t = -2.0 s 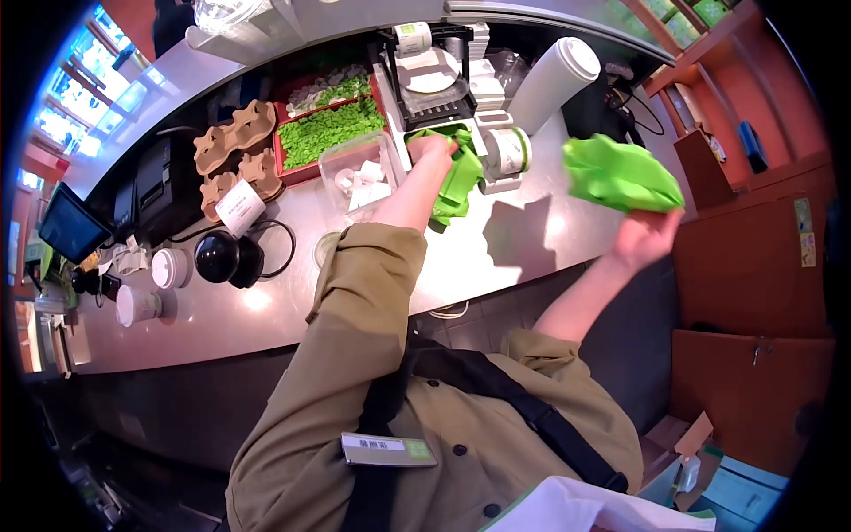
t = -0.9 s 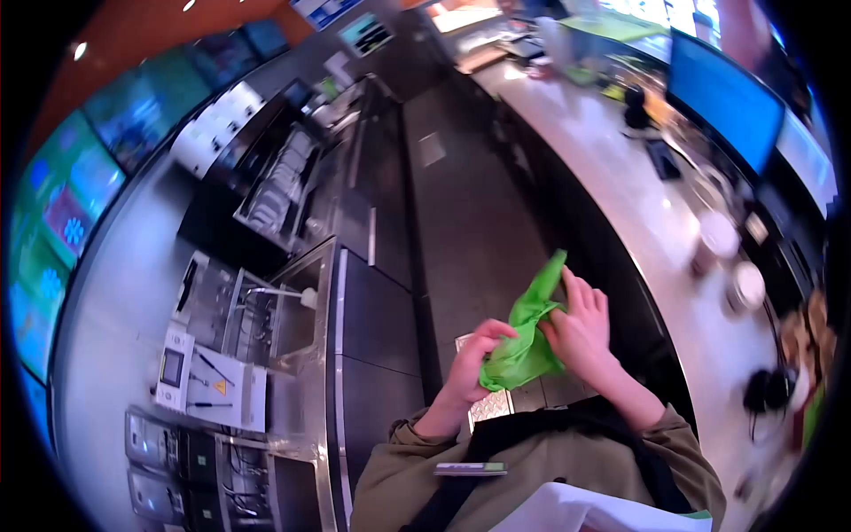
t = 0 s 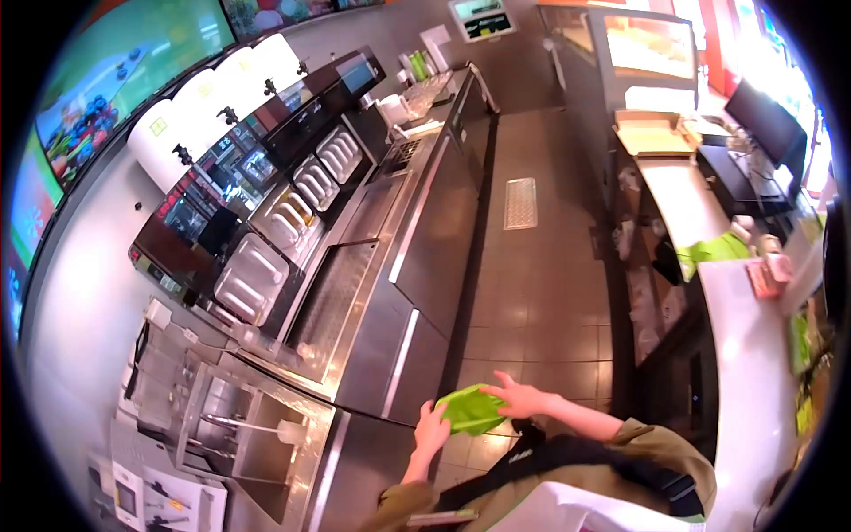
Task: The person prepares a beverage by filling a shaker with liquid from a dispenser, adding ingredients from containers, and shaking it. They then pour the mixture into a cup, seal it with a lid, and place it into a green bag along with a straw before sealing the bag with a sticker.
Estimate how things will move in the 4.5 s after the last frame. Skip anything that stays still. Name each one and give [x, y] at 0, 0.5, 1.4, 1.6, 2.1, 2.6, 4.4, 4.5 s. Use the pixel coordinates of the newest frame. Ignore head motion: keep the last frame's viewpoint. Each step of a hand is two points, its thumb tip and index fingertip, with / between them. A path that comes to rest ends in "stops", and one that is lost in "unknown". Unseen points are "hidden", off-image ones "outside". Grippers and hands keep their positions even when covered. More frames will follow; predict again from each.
small soft green bag: [472, 410] [460, 229] [413, 246] [440, 228] [425, 236] [414, 240] [423, 257] [423, 273]
sliding steel ice bin lid: [392, 202] [392, 202] [364, 219] [357, 226] stops
metal ice scoop: hidden hidden hidden [383, 242] [387, 247] [409, 261] hidden hidden
left hand: [442, 419]/[444, 402] [435, 229]/[441, 223] [427, 236]/[416, 247] [446, 223]/[444, 234] [434, 226]/[433, 238] [422, 227]/[421, 238] [431, 253]/[432, 269] [432, 270]/[436, 287]
right hand: [500, 414]/[482, 387] [502, 205]/[504, 208] [388, 207]/[381, 210] [372, 215]/[367, 213] [379, 238]/[381, 238] [394, 259]/[394, 260] [355, 227]/[354, 225] [353, 220]/[353, 220]

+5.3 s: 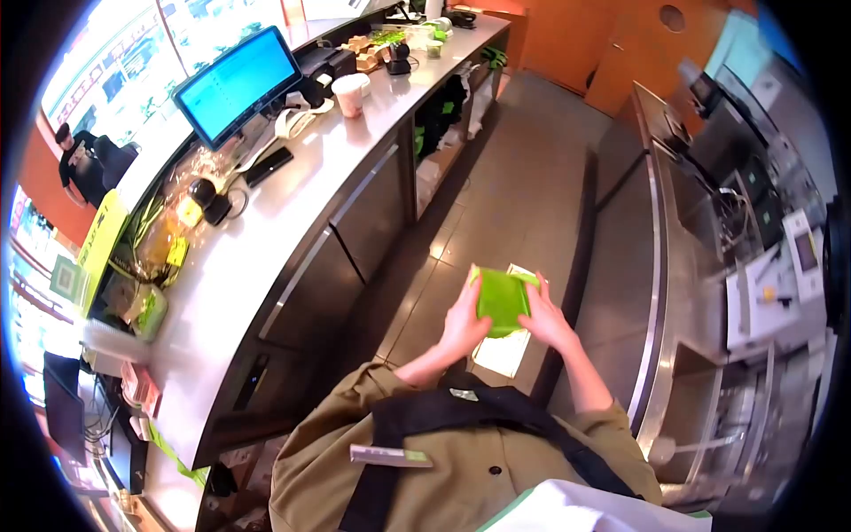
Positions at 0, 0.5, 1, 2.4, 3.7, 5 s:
small soft green bag: [504, 301] [406, 69] [402, 70] [391, 87] [399, 73] [391, 83]
left hand: [480, 317]/[477, 272] [408, 66]/[391, 51] [405, 59]/[389, 50] [394, 79]/[388, 82] [388, 50]/[387, 46] [470, 77]/[464, 79]
right hand: [524, 318]/[527, 281] [427, 57]/[414, 51] [432, 50]/[426, 41] [409, 72]/[397, 62] [386, 46]/[388, 54] [468, 49]/[466, 55]

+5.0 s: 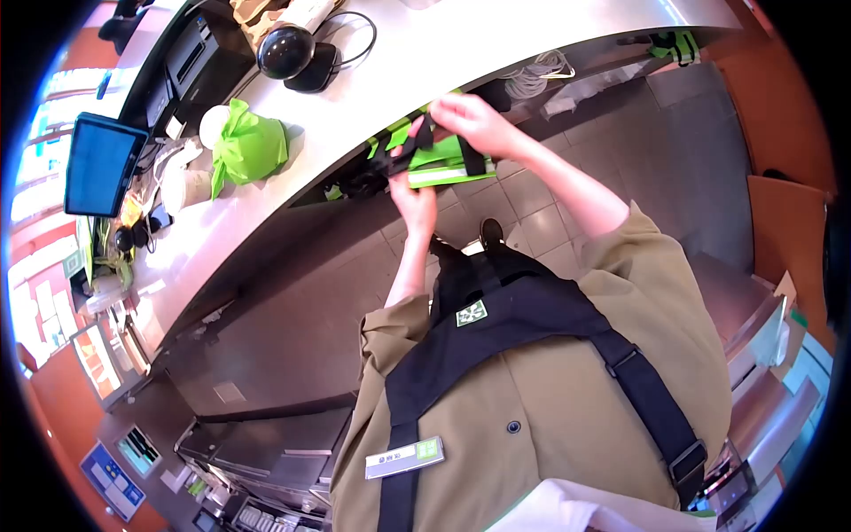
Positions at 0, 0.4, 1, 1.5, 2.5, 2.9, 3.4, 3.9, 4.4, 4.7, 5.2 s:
green tote bag with black handles: [445, 153] [482, 169] [494, 223] [453, 232] [417, 259] [196, 354] [136, 221] [147, 192] [154, 172] [155, 173] [169, 177]
tall drink cup with white lid: [186, 189] [186, 189] [186, 189] [186, 189] [186, 189] [186, 189] [52, 229] [106, 207] hidden hidden hidden
left hand: [420, 169]/[412, 157] [396, 156]/[395, 149] [485, 174]/[463, 133] [411, 258]/[419, 228] [410, 316]/[400, 291] [175, 412]/[156, 391] [92, 280]/[89, 252] [99, 244]/[90, 220] [103, 221]/[104, 202] [104, 219]/[106, 200] [107, 224]/[112, 203]
right hand: [433, 109]/[421, 122] [481, 115]/[474, 129] [508, 109]/[511, 126] [448, 135]/[449, 136] [404, 303]/[400, 298] [177, 223]/[151, 210] [45, 264]/[33, 236] [104, 237]/[91, 222] [130, 200]/[133, 191] [117, 193]/[119, 184] [142, 201]/[142, 192]

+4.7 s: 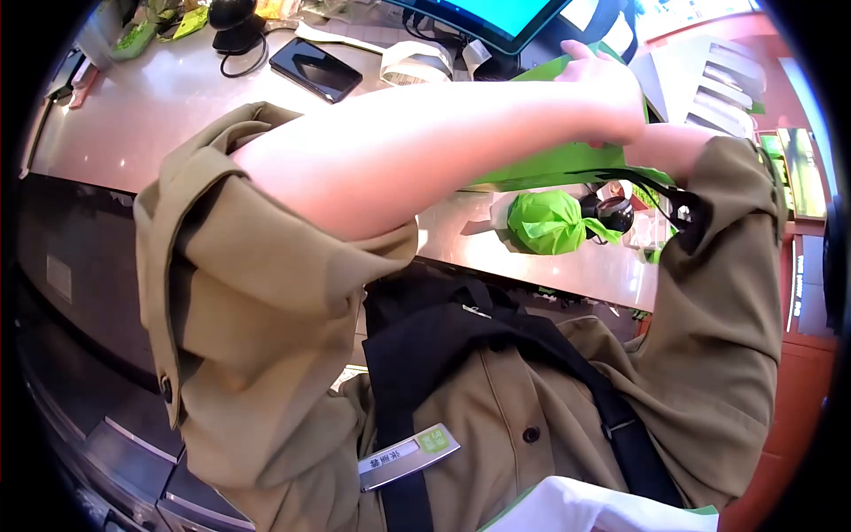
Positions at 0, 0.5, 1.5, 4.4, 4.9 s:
small soft green bag: [547, 222] [547, 222] [633, 108] hidden hidden
green tote bag with black handles: [558, 149] [536, 158] [525, 177] [500, 141] [501, 123]
left hand: [603, 127]/[581, 86] [568, 105]/[538, 68] [585, 156]/[574, 51] [551, 169]/[570, 135] [602, 145]/[605, 86]
right hand: [590, 120]/[576, 101] [531, 136]/[515, 109] [710, 143]/[699, 122] [708, 154]/[709, 152] [756, 223]/[756, 220]

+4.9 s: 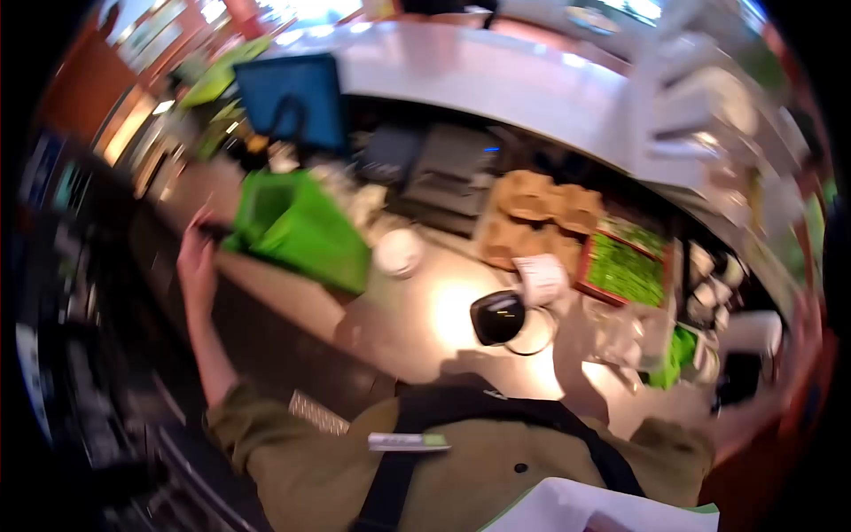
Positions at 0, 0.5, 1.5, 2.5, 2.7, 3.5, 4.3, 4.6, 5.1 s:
small soft green bag: hidden [295, 225] [295, 225] [295, 225] [295, 225] [295, 225] [295, 225] [301, 239] [315, 237]
green tote bag with black handles: [300, 229] [334, 233] [328, 257] [331, 253] [334, 206] [321, 201] [304, 236] [301, 254] [332, 260]
wrapped straw and utensil packet: [630, 191] [253, 225] [236, 204] [218, 276] [202, 268] hidden [283, 266] [288, 274] hidden
white adhesive backing strip: hidden [243, 260] [242, 269] [240, 268] [235, 266] [214, 256] [671, 341] hidden hidden
left hand: [209, 243]/[205, 214] [230, 265]/[224, 257] [236, 278]/[225, 275] [229, 275]/[224, 277] [230, 274]/[224, 272] [222, 274]/[218, 274] [230, 250]/[205, 230] [248, 253]/[241, 231] [260, 250]/[258, 232]
right hand: [798, 287]/[802, 280] [245, 210]/[252, 196] [217, 229]/[218, 220] [242, 236]/[249, 224] [205, 253]/[201, 241] [219, 257]/[229, 255] [682, 339]/[683, 346] [626, 284]/[628, 291] [310, 256]/[306, 241]

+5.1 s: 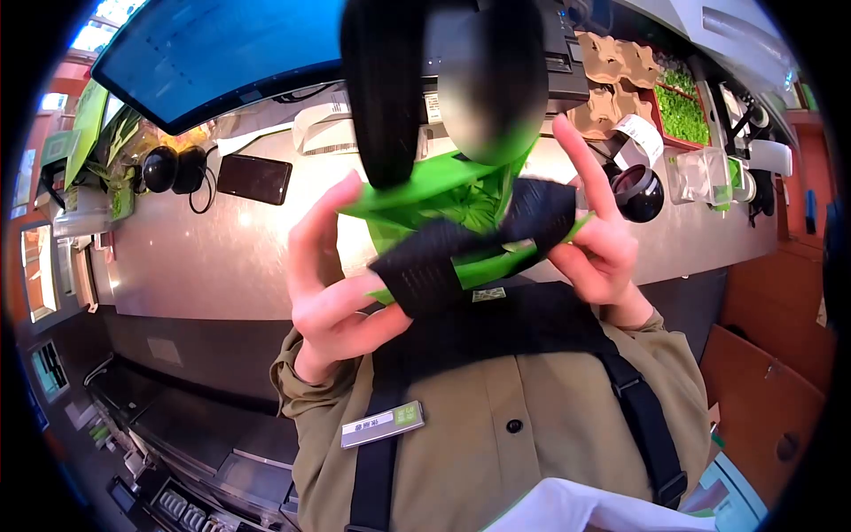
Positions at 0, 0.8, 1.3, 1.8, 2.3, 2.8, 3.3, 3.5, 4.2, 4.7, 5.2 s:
green tote bag with black handles: [459, 219] [455, 224] [445, 211] [414, 224] [424, 221] stops
printed paper receipt: [638, 138] [638, 138] [638, 138] [638, 138] [642, 142] [738, 145] [733, 121] [740, 125] [748, 166] [740, 153] [759, 224]
white and green sticker: hidden hidden hidden hidden hidden hidden [769, 127] [770, 141] [774, 157] [781, 179] [797, 202]
roll of white and green stickers: [759, 116] [759, 116] [759, 116] [759, 116] [759, 116] [759, 116] [763, 119] [769, 126] [782, 139] [815, 184] [819, 215]
left hand: [414, 293]/[402, 269] [409, 280]/[332, 237] [403, 262]/[382, 224] [382, 275]/[396, 271] [465, 422]/[441, 420] [762, 143]/[757, 117] [753, 125]/[752, 123] [758, 132]/[757, 129] [772, 151]/[767, 152] [768, 140]/[760, 147] [781, 230]/[793, 175]
right hand: [544, 248]/[539, 230] [521, 169]/[502, 170] [495, 165]/[507, 163] [404, 164]/[397, 120] [665, 130]/[674, 133] [772, 172]/[774, 161] [766, 136]/[767, 136] [773, 143]/[769, 144] [775, 170]/[782, 166] [788, 236]/[792, 237] [797, 216]/[800, 188]

